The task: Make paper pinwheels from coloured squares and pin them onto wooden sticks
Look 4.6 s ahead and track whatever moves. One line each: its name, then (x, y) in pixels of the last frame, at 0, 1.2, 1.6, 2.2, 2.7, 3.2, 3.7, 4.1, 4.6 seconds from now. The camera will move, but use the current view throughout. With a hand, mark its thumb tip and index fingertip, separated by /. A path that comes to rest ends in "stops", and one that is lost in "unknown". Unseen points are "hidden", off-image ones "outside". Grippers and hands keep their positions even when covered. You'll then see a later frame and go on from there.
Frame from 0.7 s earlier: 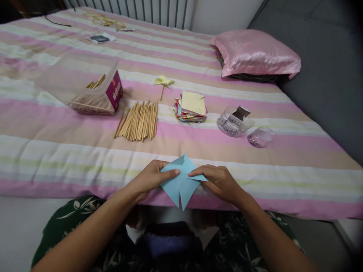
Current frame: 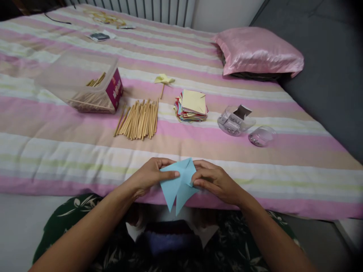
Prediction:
light blue paper square: (180, 181) (181, 169) (183, 171) (183, 173) (183, 174) (181, 169) (184, 175) (189, 177) (187, 179)
left hand: (180, 174)/(182, 168) (182, 166)/(182, 173) (185, 168)/(184, 177) (187, 175)/(186, 172) (187, 175)/(186, 172) (185, 169)/(185, 165) (190, 175)/(188, 169) (188, 175)/(187, 176) (189, 179)/(185, 180)
right hand: (196, 180)/(193, 186) (191, 175)/(192, 179) (190, 174)/(193, 178) (189, 175)/(193, 179) (189, 176)/(192, 179) (189, 174)/(202, 153) (189, 173)/(189, 173) (193, 175)/(191, 175) (190, 175)/(188, 176)

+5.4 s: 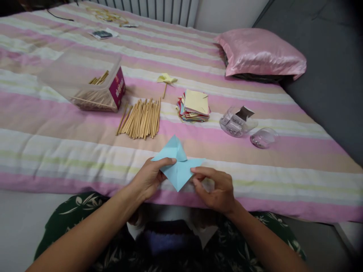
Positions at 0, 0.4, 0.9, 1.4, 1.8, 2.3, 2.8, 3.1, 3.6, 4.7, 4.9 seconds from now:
light blue paper square: (178, 164) (180, 166) (184, 164) (186, 165) (186, 166) (184, 166) (190, 169) (191, 175) (188, 184) (188, 171) (181, 164)
left hand: (178, 160)/(177, 157) (181, 164)/(180, 163) (187, 166)/(183, 166) (189, 168)/(184, 170) (189, 168)/(185, 169) (184, 167)/(182, 167) (193, 174)/(189, 172) (190, 175)/(190, 178) (191, 182)/(186, 185) (188, 168)/(186, 168) (182, 161)/(181, 159)
right hand: (197, 179)/(191, 171) (188, 181)/(184, 180) (190, 171)/(192, 176) (191, 169)/(195, 175) (190, 170)/(192, 176) (191, 173)/(200, 158) (194, 171)/(192, 171) (195, 175)/(194, 177) (191, 183)/(194, 182) (197, 168)/(200, 151) (207, 166)/(212, 154)

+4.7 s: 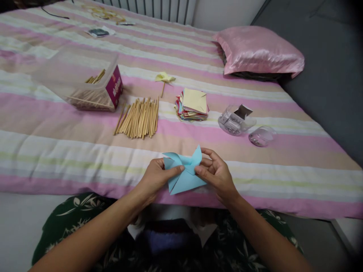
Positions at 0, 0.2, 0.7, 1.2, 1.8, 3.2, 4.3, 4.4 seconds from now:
light blue paper square: (186, 171) (180, 164) (178, 164) (179, 162) (183, 167) (180, 171) stops
left hand: (186, 167)/(185, 167) (180, 160)/(180, 159) (178, 158)/(176, 157) (180, 160)/(180, 158) (183, 165)/(183, 164) (181, 164)/(181, 173) (185, 176)/(183, 173) (186, 177)/(184, 173)
right hand: (196, 167)/(198, 150) (205, 165)/(211, 153) (184, 179)/(179, 175) (185, 174)/(186, 174) (190, 171)/(202, 148) (189, 176)/(188, 178) (189, 175)/(194, 179) (189, 175)/(194, 179)

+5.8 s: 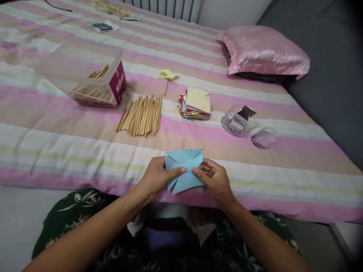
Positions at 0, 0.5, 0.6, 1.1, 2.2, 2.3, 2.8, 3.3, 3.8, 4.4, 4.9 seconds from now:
light blue paper square: (185, 169) (185, 170) (185, 170) (185, 171) (179, 161) (180, 163) (182, 164) (183, 164) (184, 168) stops
left hand: (189, 169)/(186, 165) (189, 171)/(187, 168) (190, 172)/(187, 168) (189, 169)/(186, 167) (180, 159)/(178, 158) (181, 160)/(179, 159) (186, 164)/(183, 164) (188, 166)/(184, 165) (187, 169)/(186, 165) (189, 172)/(187, 168) (189, 169)/(187, 170)
right hand: (193, 170)/(192, 164) (194, 169)/(193, 164) (194, 169)/(194, 164) (194, 169)/(193, 164) (191, 179)/(186, 172) (189, 179)/(184, 174) (189, 173)/(190, 176) (190, 171)/(192, 175) (197, 169)/(203, 169) stops

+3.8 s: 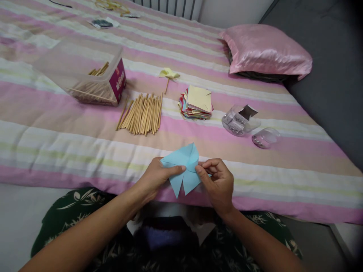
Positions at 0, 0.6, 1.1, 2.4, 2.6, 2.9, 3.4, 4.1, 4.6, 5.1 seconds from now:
light blue paper square: (184, 168) (185, 169) (186, 169) (184, 164) (184, 164) (184, 163) (186, 163) (186, 165) (190, 171) (188, 182)
left hand: (188, 168)/(186, 165) (190, 171)/(188, 167) (189, 168)/(188, 169) (187, 165)/(184, 165) (187, 165)/(185, 165) (187, 165)/(184, 167) (186, 166)/(183, 171) (189, 167)/(187, 169) (189, 167)/(187, 174) (189, 184)/(184, 188)
right hand: (198, 169)/(203, 168) (197, 167)/(202, 169) (198, 166)/(202, 168) (192, 173)/(195, 174) (192, 173)/(195, 174) (190, 172)/(193, 174) (190, 171)/(192, 173) (191, 171)/(202, 162) (196, 172)/(196, 160) (191, 184)/(190, 167)

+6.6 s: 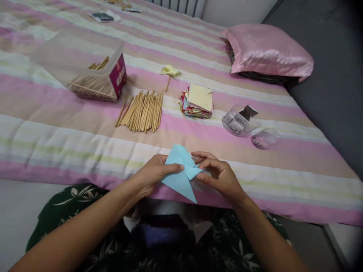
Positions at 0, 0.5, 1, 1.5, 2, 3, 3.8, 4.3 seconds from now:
light blue paper square: (182, 171) (175, 154) (179, 160) (182, 159) (185, 159) (182, 160) (190, 166) (188, 182)
left hand: (186, 167)/(185, 168) (177, 150)/(175, 151) (180, 156)/(178, 157) (184, 159)/(179, 166) (187, 163)/(185, 167) (184, 158)/(183, 160) (193, 169)/(191, 170) (191, 182)/(188, 182)
right hand: (196, 177)/(197, 171) (186, 180)/(182, 169) (185, 176)/(182, 174) (188, 169)/(189, 172) (190, 167)/(191, 172) (191, 168)/(204, 158) (192, 167)/(191, 167) (189, 183)/(195, 184)

